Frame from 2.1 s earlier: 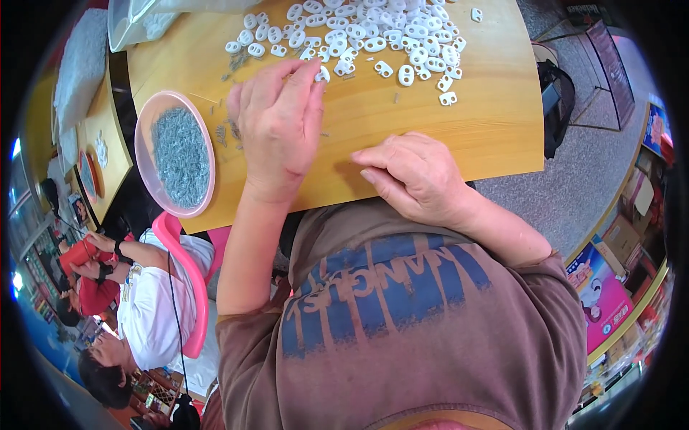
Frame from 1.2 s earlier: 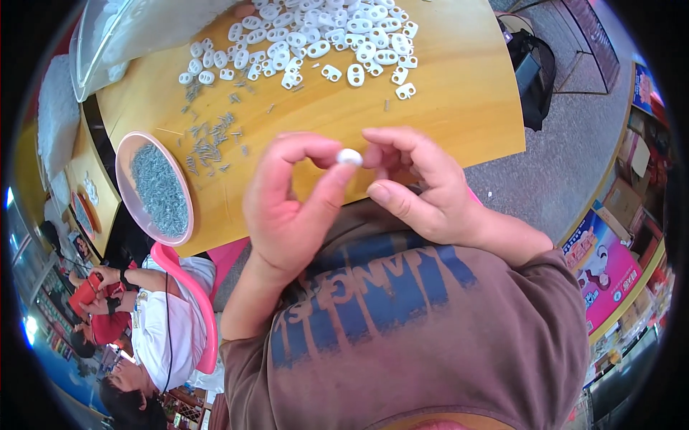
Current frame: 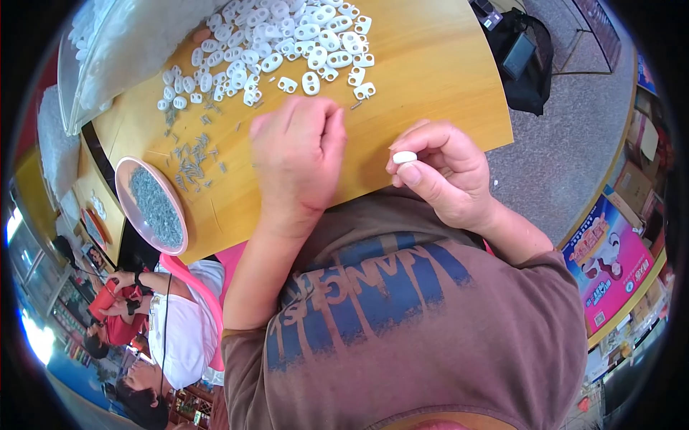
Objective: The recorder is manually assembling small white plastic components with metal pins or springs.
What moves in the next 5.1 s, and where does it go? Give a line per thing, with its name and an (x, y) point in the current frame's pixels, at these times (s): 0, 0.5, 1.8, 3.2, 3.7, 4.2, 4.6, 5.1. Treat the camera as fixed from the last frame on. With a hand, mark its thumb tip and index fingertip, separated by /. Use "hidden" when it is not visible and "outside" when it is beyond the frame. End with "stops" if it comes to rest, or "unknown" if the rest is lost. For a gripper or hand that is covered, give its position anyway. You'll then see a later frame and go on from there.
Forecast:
white oval cord-lock shell: (405, 157) (401, 162) (384, 125) (346, 100) stops
white two-hole cord-lock plunger: (365, 91) (368, 91) (301, 108) (267, 223) (266, 226) (271, 223) (273, 224) (269, 217)
small metal spring: (355, 105) (355, 105) (355, 105) hidden (285, 221) (277, 228) (281, 224) (277, 215)
left hand: (339, 118)/(333, 118) (359, 106)/(359, 92) (306, 112)/(299, 103) (258, 234)/(256, 214) (256, 239)/(247, 214) (264, 234)/(256, 214) (260, 232)/(257, 209) (265, 226)/(256, 212)
right hand: (408, 170)/(400, 152) (401, 176)/(395, 155) (398, 127)/(392, 115) (331, 152)/(323, 147) (280, 233)/(268, 207) (271, 239)/(258, 211) (274, 235)/(259, 208) (269, 225)/(261, 200)

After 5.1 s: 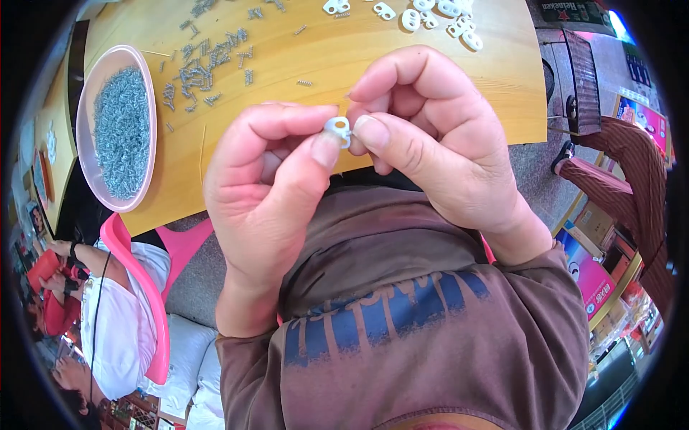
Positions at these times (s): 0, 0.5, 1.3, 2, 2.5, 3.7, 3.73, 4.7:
white oval cord-lock shell: (473, 41) (473, 41) (473, 41) (473, 41) (489, 35) (339, 118) (339, 115) (360, 121)
white two-hole cord-lock plunger: (338, 132) (332, 123) (322, 123) (313, 133) (296, 135) (316, 137) (316, 136) (316, 146)
small metal spring: (351, 133) (349, 122) hidden hidden (311, 132) (333, 131) (335, 130) (335, 141)
left hand: (330, 143)/(326, 116) (318, 132)/(312, 102) (318, 140)/(307, 112) (310, 149)/(303, 122) (289, 144)/(284, 120) (309, 149)/(308, 108) (306, 148)/(305, 108) (299, 155)/(304, 114)
right hand: (370, 125)/(359, 89) (377, 114)/(354, 98) (348, 116)/(339, 122) (337, 138)/(337, 136) (484, 45)/(497, 34) (378, 114)/(346, 92) (379, 113)/(345, 91) (393, 125)/(371, 109)

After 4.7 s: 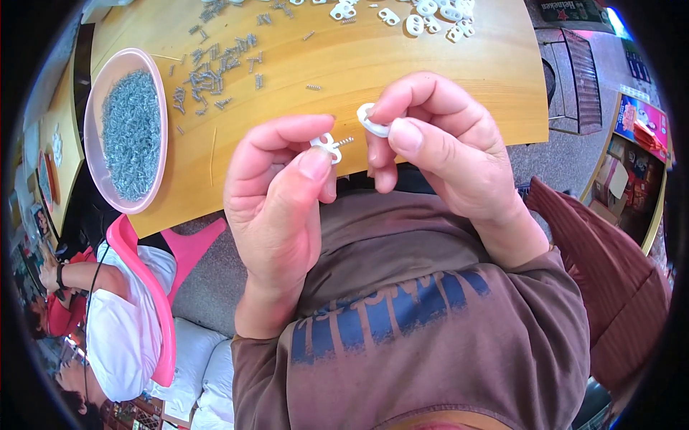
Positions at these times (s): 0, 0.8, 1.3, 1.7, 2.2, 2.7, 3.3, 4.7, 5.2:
white oval cord-lock shell: (371, 120) (372, 133) (370, 134) (370, 138) (366, 150) (372, 143) (375, 142) (363, 156) (364, 162)
white two-hole cord-lock plunger: (326, 147) (340, 149) (339, 149) (340, 152) (341, 154) (355, 158) (361, 159) (358, 175) (360, 184)
small metal spring: (344, 142) (353, 143) (353, 144) (352, 147) hidden hidden hidden (361, 156) (361, 162)
left hand: (310, 155)/(314, 116) (321, 160)/(324, 122) (322, 159)/(321, 121) (326, 164)/(325, 125) (342, 167)/(326, 135) (350, 174)/(336, 134) (352, 180)/(337, 146) (357, 188)/(327, 128) (356, 202)/(327, 136)
right hand: (399, 126)/(378, 111) (392, 142)/(351, 101) (383, 153)/(350, 106) (380, 158)/(351, 112) (377, 171)/(347, 122) (387, 161)/(353, 113) (397, 154)/(352, 116) (387, 173)/(362, 139) (381, 205)/(358, 145)

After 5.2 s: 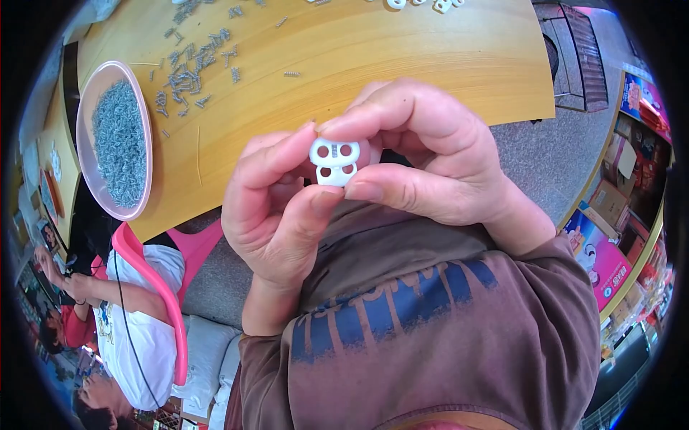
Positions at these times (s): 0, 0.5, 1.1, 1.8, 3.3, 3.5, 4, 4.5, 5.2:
white oval cord-lock shell: (335, 152) (342, 168) (340, 178) (321, 188) (316, 202) (324, 196) (313, 178) (269, 79) hidden
white two-hole cord-lock plunger: (336, 175) (340, 186) (341, 195) (323, 203) (316, 212) (326, 209) (317, 192) (275, 91) hidden
small metal spring: (335, 152) (342, 167) hidden hidden hidden hidden hidden hidden hidden
left hand: (335, 195)/(296, 126) (332, 204)/(305, 154) (328, 215)/(301, 166) (323, 228)/(288, 168) (317, 232)/(292, 192) (317, 231)/(294, 187) (310, 218)/(282, 172) (245, 91)/(244, 72) (140, 26)/(149, 12)
right hand: (361, 197)/(329, 132) (359, 200)/(336, 152) (351, 222)/(331, 160) (340, 226)/(316, 177) (336, 224)/(319, 194) (340, 224)/(320, 188) (334, 216)/(307, 164) (329, 114)/(297, 71) (342, 76)/(332, 62)

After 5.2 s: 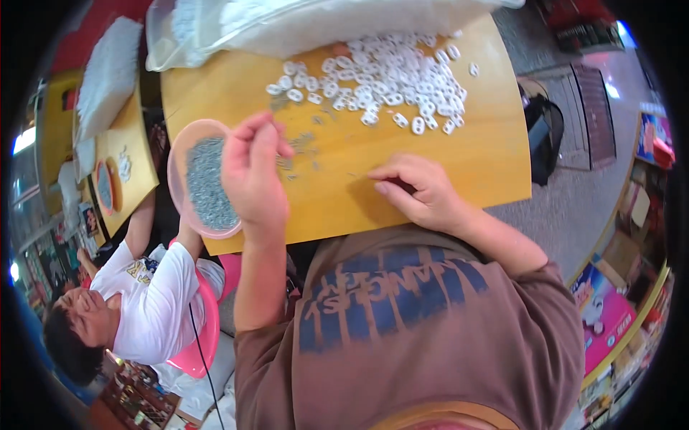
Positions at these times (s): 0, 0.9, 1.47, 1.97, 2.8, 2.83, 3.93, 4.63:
white two-hole cord-lock plunger: (401, 120) (405, 126) (370, 171) (340, 212) (343, 213) (343, 213) (309, 201) (335, 215)
small metal spring: hidden hidden hidden hidden hidden hidden (346, 184) (343, 220)
left hand: (266, 128)/(269, 115) (401, 133)/(402, 122) (384, 151)/(379, 142) (338, 216)/(334, 206) (340, 216)/(336, 209) (340, 217)/(336, 209) (301, 211)/(302, 189) (326, 224)/(319, 201)
right hand: (384, 187)/(379, 178) (378, 227)/(381, 220) (382, 225)/(380, 222) (380, 154)/(372, 146) (393, 137)/(389, 128) (393, 137)/(390, 129) (355, 180)/(363, 177) (356, 217)/(359, 197)

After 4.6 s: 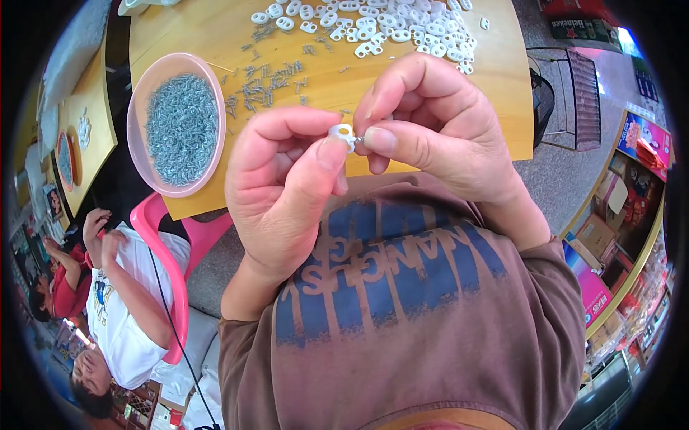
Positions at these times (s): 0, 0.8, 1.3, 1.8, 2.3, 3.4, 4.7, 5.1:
white two-hole cord-lock plunger: (343, 137) (349, 131) (350, 126) (348, 137) (351, 133) (404, 123) (405, 119) (406, 127)
small metal spring: (358, 140) (363, 133) (365, 130) (358, 138) (362, 133) (419, 126) hidden (417, 128)
white oval cord-lock shell: hidden hidden hidden (471, 54) (460, 49) (464, 125) (443, 122) (449, 127)
left hand: (333, 147)/(323, 116) (340, 142)/(333, 119) (339, 138)/(334, 114) (340, 140)/(337, 123) (344, 137)/(343, 121) (393, 125)/(396, 96) (397, 123)/(397, 95) (398, 130)/(397, 103)
right hand: (378, 137)/(384, 109) (376, 143)/(372, 118) (378, 141)/(377, 123) (386, 138)/(386, 128) (463, 58)/(466, 50) (465, 130)/(444, 105) (439, 149)/(434, 108) (438, 152)/(435, 104)

